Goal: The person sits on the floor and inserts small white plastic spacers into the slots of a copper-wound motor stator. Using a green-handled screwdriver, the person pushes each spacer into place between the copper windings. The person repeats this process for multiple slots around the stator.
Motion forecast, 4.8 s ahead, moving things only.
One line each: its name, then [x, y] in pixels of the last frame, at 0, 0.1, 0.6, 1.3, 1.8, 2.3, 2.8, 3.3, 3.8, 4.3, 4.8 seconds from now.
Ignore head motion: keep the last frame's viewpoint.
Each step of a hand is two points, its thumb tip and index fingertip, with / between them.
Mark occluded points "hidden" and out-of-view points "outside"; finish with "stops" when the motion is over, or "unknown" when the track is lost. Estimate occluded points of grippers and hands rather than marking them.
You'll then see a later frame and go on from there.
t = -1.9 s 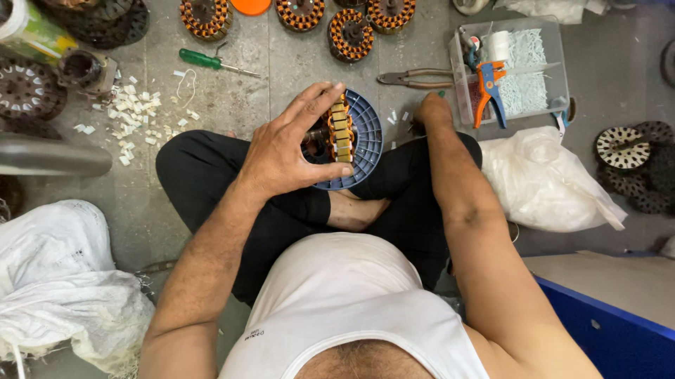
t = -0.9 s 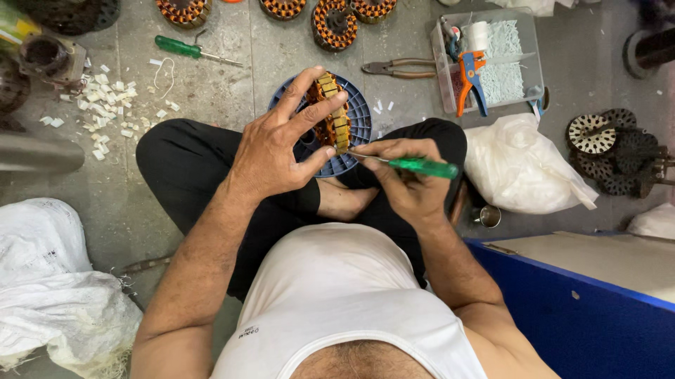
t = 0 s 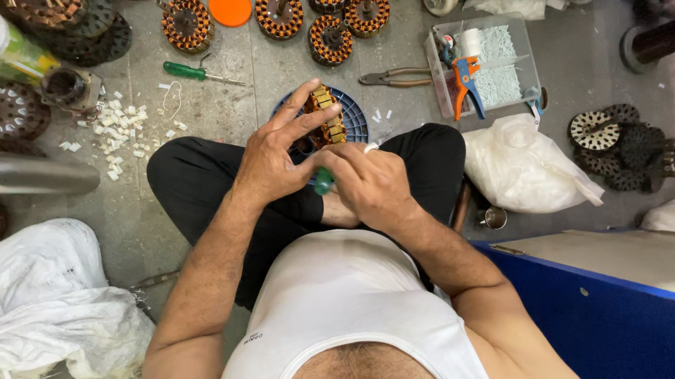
copper-wound motor stator with shaft: [326, 119] [328, 119] [332, 123] [337, 121] [338, 122] [337, 121] [334, 122] [335, 124] [333, 123] [332, 124] [340, 119]
green-handled screwdriver: [323, 177] [316, 174] [405, 162] [393, 180] [402, 151] [410, 162] [400, 160] [394, 150] [398, 144] [404, 139] [427, 83]
left hand: [335, 160]/[336, 110] [324, 157]/[337, 109] [328, 155]/[337, 106] [331, 153]/[339, 110] [330, 151]/[337, 112] [326, 149]/[332, 110] [326, 150]/[331, 112] [325, 143]/[332, 110] [324, 145]/[331, 109] [324, 147]/[331, 110] [327, 141]/[333, 106]
right hand: [328, 171]/[321, 153] [326, 170]/[320, 152] [374, 160]/[392, 151] [358, 162]/[377, 161] [360, 149]/[384, 140] [364, 155]/[383, 154] [358, 151]/[375, 151] [357, 144]/[377, 135] [356, 141]/[380, 130] [357, 138]/[384, 125] [401, 103]/[417, 84]

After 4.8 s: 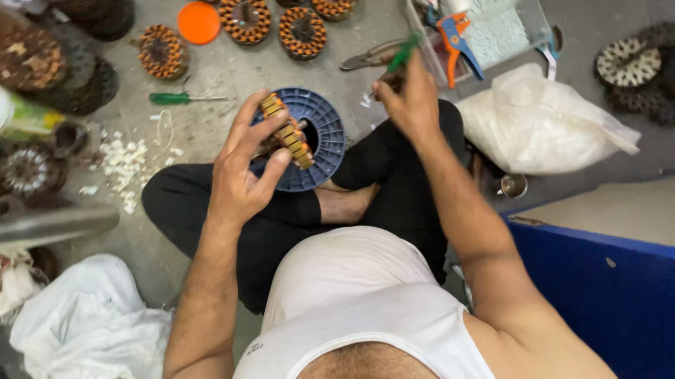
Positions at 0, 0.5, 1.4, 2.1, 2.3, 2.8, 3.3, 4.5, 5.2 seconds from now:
copper-wound motor stator with shaft: [286, 131] [295, 106] [295, 106] [295, 106] [295, 106] [295, 106] [295, 106] [305, 113] [306, 115]
green-handled screwdriver: [395, 63] hidden hidden [399, 80] stops
small white plastic spacer: [377, 98] [377, 98] hidden [344, 208] [341, 202] [348, 195] [344, 170] [334, 123] [335, 123]
left hand: [285, 153]/[282, 116] [278, 156]/[249, 108] [273, 168]/[261, 152] [342, 209]/[340, 210] [343, 205]/[337, 203] [346, 197]/[345, 186] [331, 181]/[327, 170] [312, 135]/[306, 92] [312, 137]/[308, 93]
right hand: [378, 87]/[392, 64] [387, 91]/[387, 72] [371, 88]/[370, 82] [365, 199]/[364, 192] [355, 198]/[355, 185] [360, 197]/[357, 186] [352, 175]/[345, 158] [336, 129]/[338, 122] [337, 131]/[338, 120]

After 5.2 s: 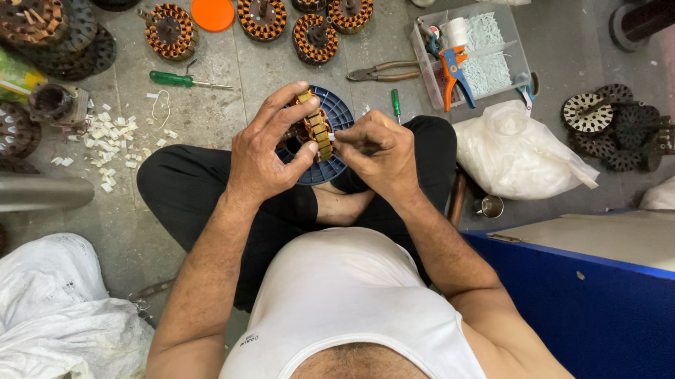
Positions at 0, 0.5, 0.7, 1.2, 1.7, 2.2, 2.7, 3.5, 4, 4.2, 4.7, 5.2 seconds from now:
copper-wound motor stator with shaft: [315, 125] [315, 126] [316, 125] [315, 126] [310, 132] [305, 134] [303, 134] [319, 132] [330, 127] stops
green-handled screwdriver: [397, 107] [397, 107] [397, 107] [397, 107] [397, 107] [397, 107] [397, 107] [399, 125] [419, 88] [411, 125] [403, 126] [399, 132]
left hand: [311, 147]/[316, 104] [311, 147]/[316, 103] [311, 147]/[316, 104] [310, 148]/[315, 104] [309, 153]/[315, 109] [308, 159]/[315, 110] [311, 160]/[313, 109] [338, 154]/[336, 108] [347, 157]/[349, 121] stops
right hand: [337, 145]/[339, 135] [340, 145]/[339, 134] [341, 145]/[341, 135] [339, 145]/[339, 135] [331, 148]/[331, 139] [336, 150]/[335, 139] [327, 151]/[327, 140] [393, 115]/[398, 97] [408, 102]/[440, 78] [404, 130]/[451, 101] [391, 131]/[442, 104] [387, 135]/[437, 109]

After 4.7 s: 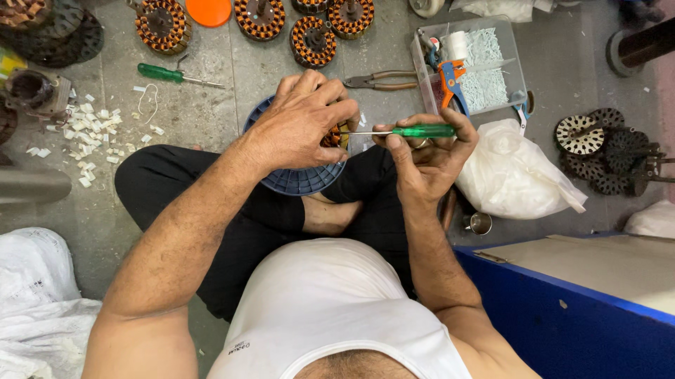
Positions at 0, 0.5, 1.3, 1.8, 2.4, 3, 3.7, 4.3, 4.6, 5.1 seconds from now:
copper-wound motor stator with shaft: [333, 132] [334, 133] [335, 131] [336, 134] [333, 135] [305, 140] [304, 137] [305, 136] [304, 135] [297, 132]
green-handled screwdriver: [403, 132] [398, 137] [384, 153] [400, 149] [405, 147] [401, 144] [350, 127] [351, 125] [353, 128] [364, 153]
left hand: [342, 162]/[351, 122] [342, 159]/[348, 126] [341, 158]/[351, 128] [343, 160]/[350, 129] [339, 164]/[345, 133] [319, 172]/[323, 125] [313, 179]/[316, 111] [315, 179]/[318, 109] [305, 169]/[314, 106] [311, 180]/[299, 89]
right hand: [392, 137]/[444, 113] [388, 140]/[439, 118] [370, 155]/[412, 137] [393, 149]/[439, 129] [397, 147]/[444, 126] [381, 147]/[416, 105] [325, 150]/[329, 139] [323, 151]/[328, 139] [322, 151]/[327, 136] [339, 161]/[337, 153]

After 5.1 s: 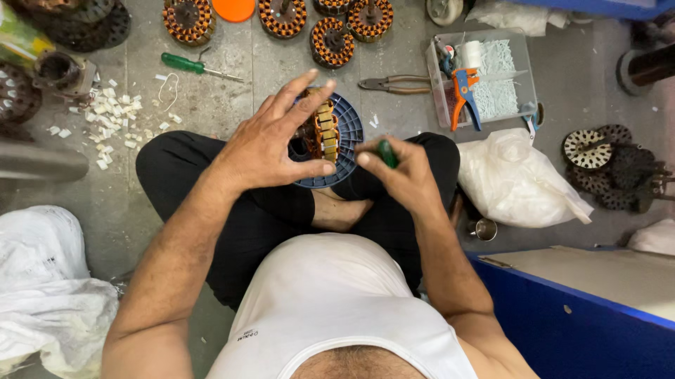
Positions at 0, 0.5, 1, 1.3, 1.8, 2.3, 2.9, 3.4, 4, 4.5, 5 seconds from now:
green-handled screwdriver: [385, 154] [398, 193] [445, 146] [435, 145] [427, 152] [418, 155] [434, 153] [414, 159] [423, 155] [414, 139] [431, 125]
left hand: [332, 175]/[329, 86] [337, 170]/[327, 86] [323, 156]/[329, 87] [319, 154]/[331, 91] [323, 152]/[333, 92] [322, 144]/[334, 96] [323, 144]/[333, 96] [322, 143]/[332, 97] [338, 165]/[323, 135] [341, 169]/[316, 147] [340, 169]/[318, 150]
right hand: [359, 160]/[357, 152] [386, 179]/[387, 183] [398, 150]/[414, 137] [373, 150]/[405, 135] [358, 150]/[393, 135] [351, 146]/[383, 141] [362, 146]/[396, 138] [352, 148]/[377, 146] [365, 144]/[395, 136] [354, 137]/[376, 127] [360, 132]/[389, 114]

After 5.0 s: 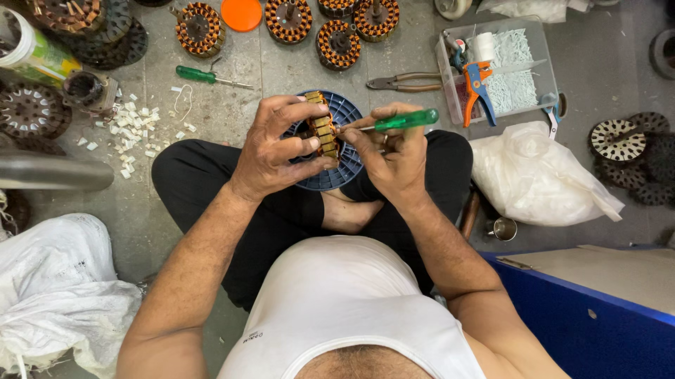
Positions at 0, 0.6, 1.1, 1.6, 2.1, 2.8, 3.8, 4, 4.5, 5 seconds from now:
copper-wound motor stator with shaft: [322, 128] [321, 127] [325, 120] [325, 120] [325, 120] [325, 120] [325, 120] [325, 120] [325, 120] [339, 114]
green-handled screwdriver: [388, 124] [385, 134] [419, 89] [438, 98] stops
small white plastic spacer: hidden hidden hidden hidden hidden hidden [355, 195] [352, 196] [359, 171] [354, 128]
left hand: [336, 171]/[311, 153] [335, 166]/[312, 147] [304, 159]/[288, 117] [176, 64]/[203, 59] [206, 53]/[231, 50] [202, 51]/[228, 47] [349, 205]/[346, 193] [351, 204]/[349, 200] [347, 180]/[349, 168] [336, 138]/[341, 87]
right hand: [353, 132]/[380, 113] [347, 139]/[362, 126] [418, 117]/[426, 81] [390, 118]/[394, 114] [410, 106]/[413, 99] [418, 105]/[418, 101] [361, 195]/[363, 180] [360, 201]/[359, 192] [364, 178]/[368, 167] [360, 138]/[363, 125]

